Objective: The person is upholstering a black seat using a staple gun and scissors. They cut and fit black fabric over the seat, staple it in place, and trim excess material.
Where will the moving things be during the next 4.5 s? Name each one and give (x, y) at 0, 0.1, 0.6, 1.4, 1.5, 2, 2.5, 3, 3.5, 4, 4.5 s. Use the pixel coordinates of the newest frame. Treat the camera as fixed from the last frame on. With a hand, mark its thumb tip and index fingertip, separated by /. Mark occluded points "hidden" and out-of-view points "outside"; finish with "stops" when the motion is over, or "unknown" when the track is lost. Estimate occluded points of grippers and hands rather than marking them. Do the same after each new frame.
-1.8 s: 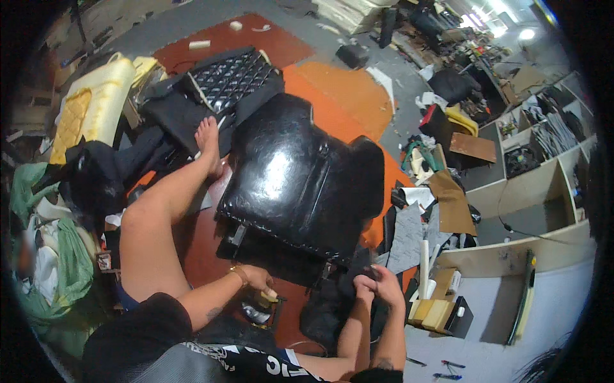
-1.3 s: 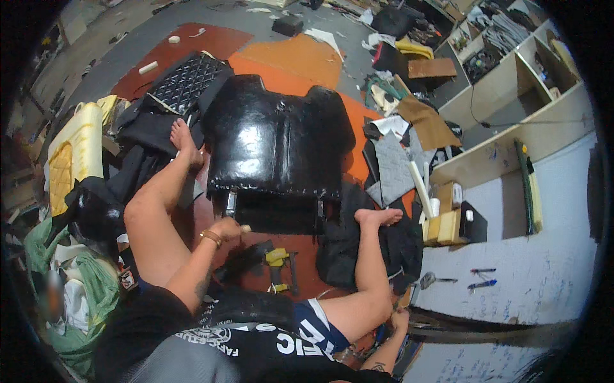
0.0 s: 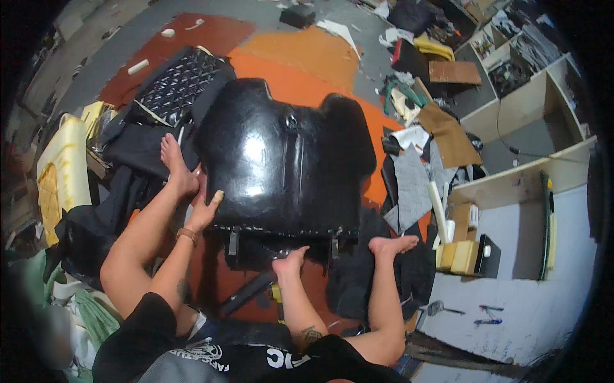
black upholstered seat: (286, 168) (276, 162) (348, 143) (285, 168) (310, 141) (301, 235) (292, 252) (292, 251) (327, 266) (318, 280) (309, 284)
large metal scissors: hidden hidden hidden hidden hidden hidden hidden hidden (373, 336) (371, 325) (389, 330)
left hand: (225, 193)/(209, 179) (219, 190)/(199, 172) (267, 196)/(265, 191) (257, 197)/(296, 170) (252, 204)/(304, 175) (310, 279)/(295, 233) (272, 322)/(279, 310) (260, 283)/(298, 248) (256, 294)/(277, 291) (287, 290)/(296, 277) (312, 313)/(312, 308)
right hand: (305, 247)/(291, 239) (313, 231)/(291, 224) (396, 208)/(394, 197) (288, 246)/(321, 240) (330, 235)/(365, 231) (285, 278)/(292, 273) outside (400, 348)/(406, 339) (340, 333)/(345, 334) (351, 335)/(372, 335) (380, 327)/(381, 322)

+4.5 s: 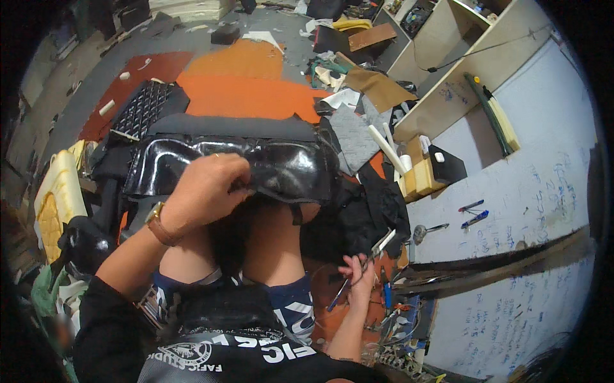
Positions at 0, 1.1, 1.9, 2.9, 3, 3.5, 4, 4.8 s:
black upholstered seat: (235, 161) (235, 164) (240, 155) (239, 170) (245, 171) (241, 171) stops
large metal scissors: (369, 259) (354, 188) (366, 179) (356, 193) (357, 194) (348, 200) (325, 267) (312, 233)
left hand: (248, 193)/(244, 183) (262, 201)/(290, 181) (155, 197)/(161, 164) (161, 219)/(173, 194) (206, 224)/(222, 174) (275, 202)/(293, 186) (270, 207)/(293, 190) (276, 214)/(295, 193)
right hand: (358, 258)/(361, 256) (325, 194)/(336, 188) (346, 178)/(354, 176) (329, 202)/(341, 195) (330, 202)/(342, 195) (326, 207)/(335, 198) (324, 270)/(310, 287) (305, 228)/(308, 262)

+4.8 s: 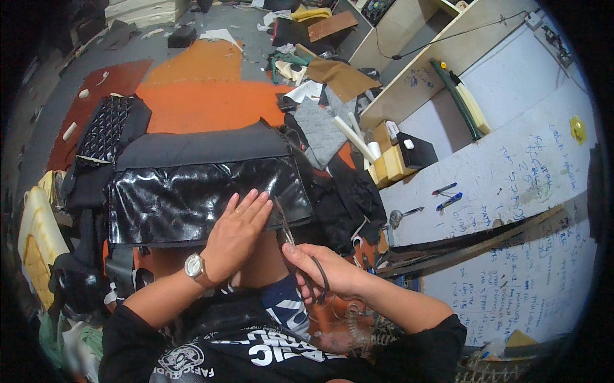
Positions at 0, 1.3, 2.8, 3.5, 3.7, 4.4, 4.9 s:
large metal scissors: (293, 246) (257, 288) (156, 260) (155, 264) (181, 276) (326, 280) hidden
left hand: (252, 227)/(268, 203) (171, 250)/(179, 198) (137, 237)/(149, 226) (137, 242)/(148, 232) (141, 243)/(151, 232) (190, 381)/(202, 367) (145, 257)/(135, 259)
right hand: (285, 243)/(293, 271) (253, 303)/(245, 295) (141, 254)/(153, 276) (143, 263)/(156, 283) (174, 283)/(180, 291) (314, 293)/(325, 281) (279, 227)/(296, 235)

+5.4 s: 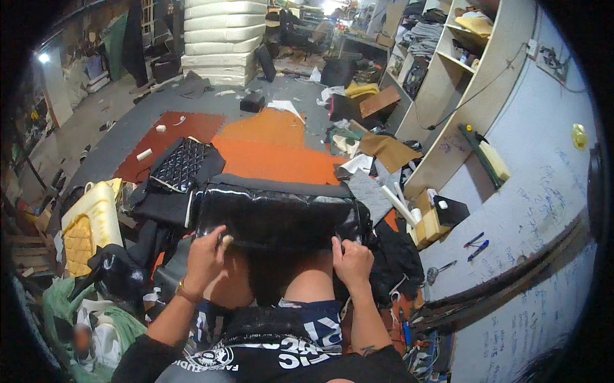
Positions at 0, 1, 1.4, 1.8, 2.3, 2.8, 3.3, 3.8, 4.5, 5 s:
black upholstered seat: (278, 215) (282, 202) (285, 203) (284, 200) (284, 204) stops
left hand: (228, 240)/(224, 228) (266, 224)/(267, 206) (270, 221)/(270, 214) (275, 214)/(275, 206) (272, 214)/(274, 212) (274, 239)/(279, 222) (282, 197)/(283, 191) (274, 225)/(276, 223) (285, 228)/(280, 210) (280, 239)/(281, 225)
right hand: (334, 238)/(344, 252) (265, 381)/(241, 374) (306, 338)/(302, 325) (289, 229)/(297, 202) (297, 220)/(296, 207) (294, 232)/(293, 219) (312, 205)/(306, 192) (307, 231)/(299, 219) (294, 232)/(299, 209) (292, 244)/(300, 226)

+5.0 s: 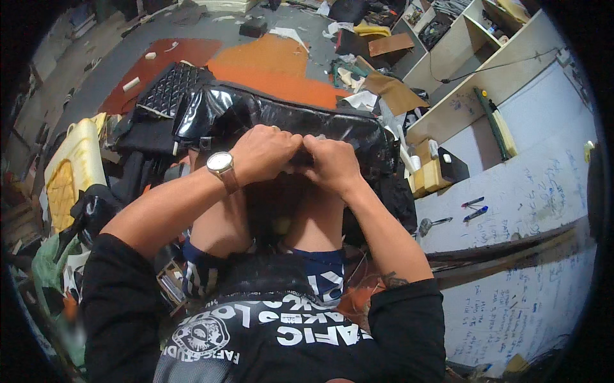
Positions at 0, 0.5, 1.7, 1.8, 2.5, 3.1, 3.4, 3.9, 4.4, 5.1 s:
black upholstered seat: (286, 129) (285, 123) (291, 106) (290, 105) (291, 91) (293, 85) (294, 85) (294, 86) (295, 89) (297, 115)
yellow pneumatic staple gun: (280, 226) (280, 226) (280, 226) (280, 226) (314, 184) (354, 133) (337, 127) (320, 126) (325, 172) hidden
left hand: (285, 162)/(287, 146) (287, 150)/(287, 143) (305, 124)/(305, 75) (306, 123)/(306, 74) (306, 106)/(303, 65) (306, 100)/(303, 61) (304, 102)/(303, 61) (301, 104)/(304, 62) (294, 107)/(303, 61) (326, 142)/(346, 102)
right hand: (297, 168)/(308, 149) (301, 156)/(302, 156) (315, 138)/(311, 128) (319, 139)/(314, 128) (299, 255)/(305, 259) (332, 159)/(328, 165) (311, 149)/(318, 145) (298, 146)/(309, 135) (314, 190)/(325, 187) (348, 134)/(347, 152)

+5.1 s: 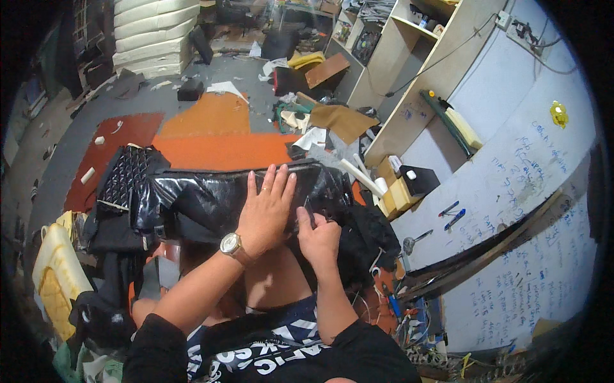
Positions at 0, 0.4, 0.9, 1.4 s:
black upholstered seat: (245, 201) (241, 205) (254, 195) (247, 177)
left hand: (281, 219)/(290, 173) (277, 218)/(290, 180) (285, 204)/(288, 167) (283, 186)/(277, 142)
right hand: (301, 207)/(306, 221) (305, 218)/(300, 235) (300, 211)/(297, 226) (292, 212)/(284, 218)

